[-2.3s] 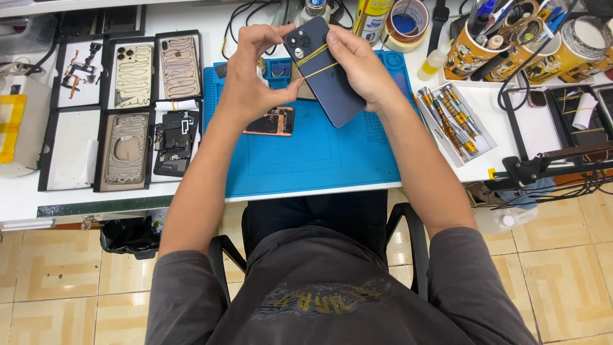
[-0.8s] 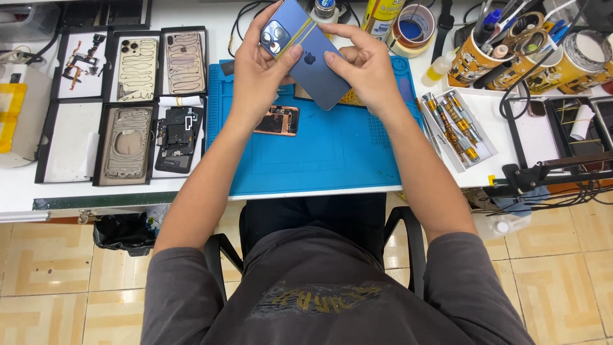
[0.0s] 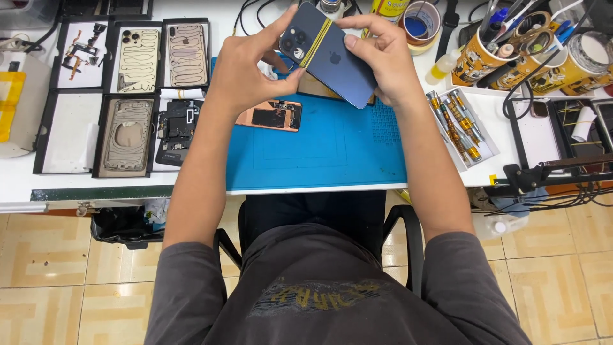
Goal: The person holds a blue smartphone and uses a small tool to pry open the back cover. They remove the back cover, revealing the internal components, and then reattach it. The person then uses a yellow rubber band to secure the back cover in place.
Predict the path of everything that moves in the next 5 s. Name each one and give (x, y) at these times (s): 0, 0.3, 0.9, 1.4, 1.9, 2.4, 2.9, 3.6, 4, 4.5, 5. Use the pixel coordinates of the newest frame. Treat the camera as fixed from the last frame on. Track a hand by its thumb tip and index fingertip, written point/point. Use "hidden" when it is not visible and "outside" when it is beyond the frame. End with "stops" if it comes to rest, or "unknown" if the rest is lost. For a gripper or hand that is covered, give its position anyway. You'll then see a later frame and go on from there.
blue smartphone: (328, 55) (328, 56) (400, 17) (337, 64) (360, 44) (323, 88) (321, 78) (341, 40) (340, 57) (332, 112) (335, 55)
yellow rubber band: (317, 45) (317, 45) (371, 15) (322, 89) (359, 63) (338, 106) (339, 99) (352, 67) (359, 83) (354, 119) (348, 78)
yellow rubber band: hidden hidden hidden hidden hidden (288, 33) (316, 41) (339, 46) (345, 65) (331, 115) (329, 47)
left hand: (300, 71)/(294, 12) (298, 69)/(292, 18) (311, 78)/(310, 58) (318, 78)/(308, 72) (309, 79)/(308, 80) (282, 32)/(283, 28) (306, 42)/(298, 22) (318, 57)/(308, 29) (325, 71)/(322, 70) (317, 56)/(319, 78) (326, 65)/(329, 41)
right hand: (350, 37)/(342, 25) (348, 37)/(341, 25) (422, 1)/outside (351, 55)/(345, 19) (367, 29)/(358, 14) (326, 69)/(317, 47) (326, 63)/(324, 55) (353, 28)/(349, 31) (352, 34)/(345, 40) (321, 92)/(311, 86) (349, 31)/(349, 39)

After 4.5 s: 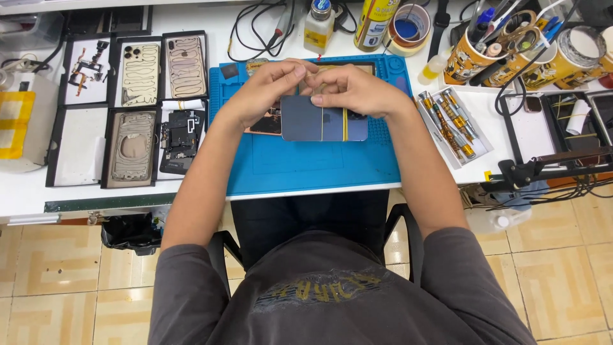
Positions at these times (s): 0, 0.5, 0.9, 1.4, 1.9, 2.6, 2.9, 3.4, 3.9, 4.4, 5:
blue smartphone: (324, 119) (324, 64) (323, 53) (320, 50) (309, 58) (315, 60) (316, 59) (313, 60) (311, 56) (333, 66) (334, 65)
yellow rubber band: (345, 125) (337, 86) (333, 78) (329, 77) (320, 79) (328, 82) (328, 80) (326, 81) (321, 80) (334, 89) (333, 89)
yellow rubber band: (322, 122) (318, 58) (321, 50) (319, 52) (313, 54) (319, 59) (321, 56) (322, 61) (316, 62) (333, 70) (335, 71)
left hand: (305, 68)/(309, 88) (315, 76)/(316, 53) (308, 64)/(302, 45) (301, 62)/(277, 29) (292, 61)/(287, 39) (299, 67)/(293, 43) (297, 63)/(294, 38) (296, 65)/(295, 43) (290, 59)/(288, 37) (323, 78)/(320, 58) (335, 118)/(325, 62)
right hand: (312, 100)/(303, 95) (336, 42)/(337, 48) (341, 38)/(338, 25) (337, 37)/(342, 46) (334, 48)/(330, 40) (352, 46)/(345, 51) (355, 44)/(349, 46) (360, 45)/(348, 53) (352, 45)/(351, 44) (346, 35)/(331, 30) (346, 39)/(334, 31)

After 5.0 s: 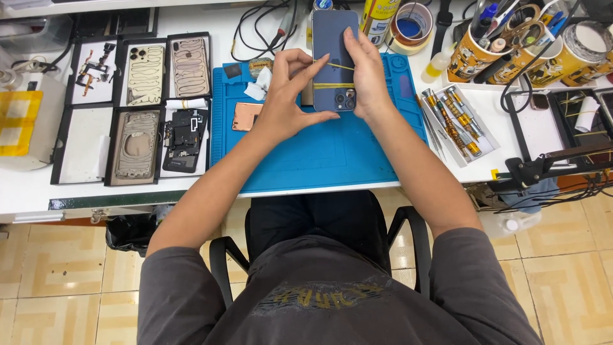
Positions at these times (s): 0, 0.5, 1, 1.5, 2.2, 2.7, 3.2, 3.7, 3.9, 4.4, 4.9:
blue smartphone: (335, 60) (333, 63) (337, 59) (337, 60) (307, 57) (311, 63) (313, 62) (311, 62) (308, 60) (309, 62) (306, 57)
yellow rubber band: (336, 66) (337, 72) (340, 72) (338, 78) (317, 77) (322, 73) (323, 76) (323, 81) hidden hidden hidden
left hand: (337, 114)/(326, 57) (336, 117)/(327, 68) (337, 114)/(326, 70) (337, 116)/(320, 81) (301, 68)/(301, 63) (308, 74)/(306, 65) (308, 75)/(306, 66) (308, 76)/(306, 66) (307, 75)/(304, 60) (307, 76)/(303, 62) (298, 67)/(298, 47)
right hand: (347, 33)/(335, 27) (346, 33)/(333, 27) (350, 31)/(340, 22) (350, 32)/(339, 22) (343, 38)/(339, 26) (366, 39)/(345, 43) (365, 42)/(342, 45) (374, 46)/(347, 48) (375, 48)/(350, 43) (378, 46)/(351, 45) (321, 47)/(307, 41)

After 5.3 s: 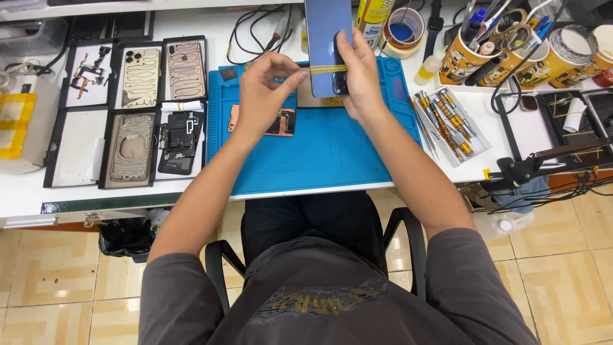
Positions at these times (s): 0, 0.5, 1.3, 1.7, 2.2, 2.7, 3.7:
blue smartphone: (329, 45) (325, 50) (345, 54) (338, 47) (331, 47) (311, 65) (303, 88)
left hand: (303, 72)/(295, 68) (309, 81)/(311, 73) (313, 100)/(316, 91) (335, 99)/(334, 72) (316, 83)/(315, 76) (298, 55)/(296, 51) (270, 39)/(276, 45)
right hand: (339, 35)/(332, 22) (337, 38)/(327, 24) (362, 34)/(359, 28) (353, 34)/(346, 20) (346, 31)/(334, 24) (329, 50)/(320, 22) (310, 67)/(303, 70)

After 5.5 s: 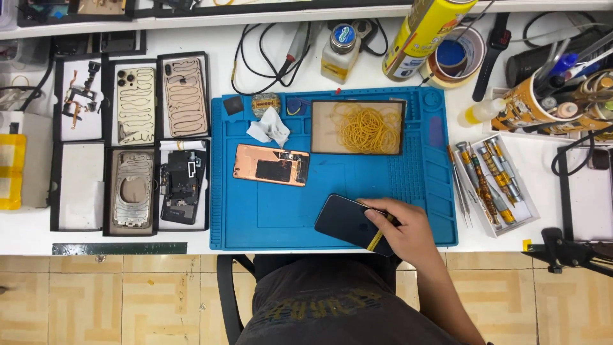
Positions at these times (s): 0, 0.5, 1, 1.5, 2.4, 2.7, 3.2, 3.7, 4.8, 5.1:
blue smartphone: (356, 225) (349, 213) (352, 212) (325, 173) (335, 180) (365, 138) (337, 220) (353, 147) (329, 147) (333, 137)
yellow rubber band: (369, 205) (362, 194) (343, 181) (317, 164) (316, 165) (361, 154) (338, 228) (335, 139) (329, 144) (340, 138)
right hand: (368, 212)/(360, 199) (362, 197)/(355, 187) (363, 193)/(355, 184) (329, 156)/(326, 153) (336, 163)/(331, 160) (386, 130)/(378, 128) (330, 201)/(330, 198) (359, 131)/(352, 123) (356, 145)/(356, 119) (361, 143)/(358, 119)

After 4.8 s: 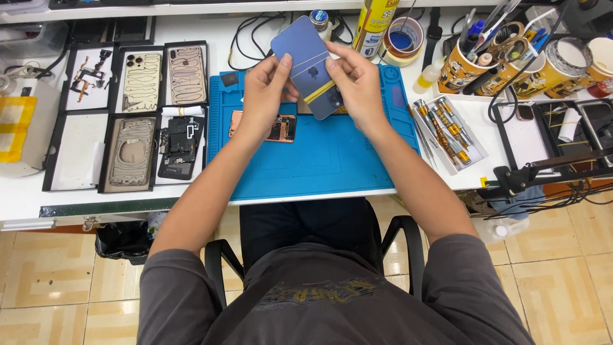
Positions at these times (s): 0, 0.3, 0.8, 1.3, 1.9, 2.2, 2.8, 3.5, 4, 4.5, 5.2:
blue smartphone: (309, 68) (312, 60) (313, 61) (317, 58) (324, 65) (328, 66) (333, 64) (331, 66) (323, 62) (350, 67) (351, 68)
yellow rubber band: (309, 64) (318, 60) (318, 64) (325, 64) (332, 71) (336, 73) (341, 70) (340, 74) (329, 68) (350, 76) (353, 78)
left hand: (291, 61)/(298, 72) (299, 67)/(305, 74) (297, 66)/(305, 72) (309, 77)/(314, 85) (316, 83)/(318, 94) (320, 87)/(328, 90) (322, 86)/(321, 94) (322, 88)/(327, 91) (312, 73)/(317, 84) (337, 113)/(320, 76) (340, 124)/(337, 72)
right hand: (331, 61)/(329, 45) (335, 59)/(331, 44) (340, 57)/(335, 45) (343, 50)/(341, 51) (366, 56)/(360, 54) (375, 59)/(367, 60) (385, 57)/(369, 55) (398, 59)/(379, 54) (362, 41)/(330, 36) (384, 37)/(328, 35) (384, 36)/(333, 28)

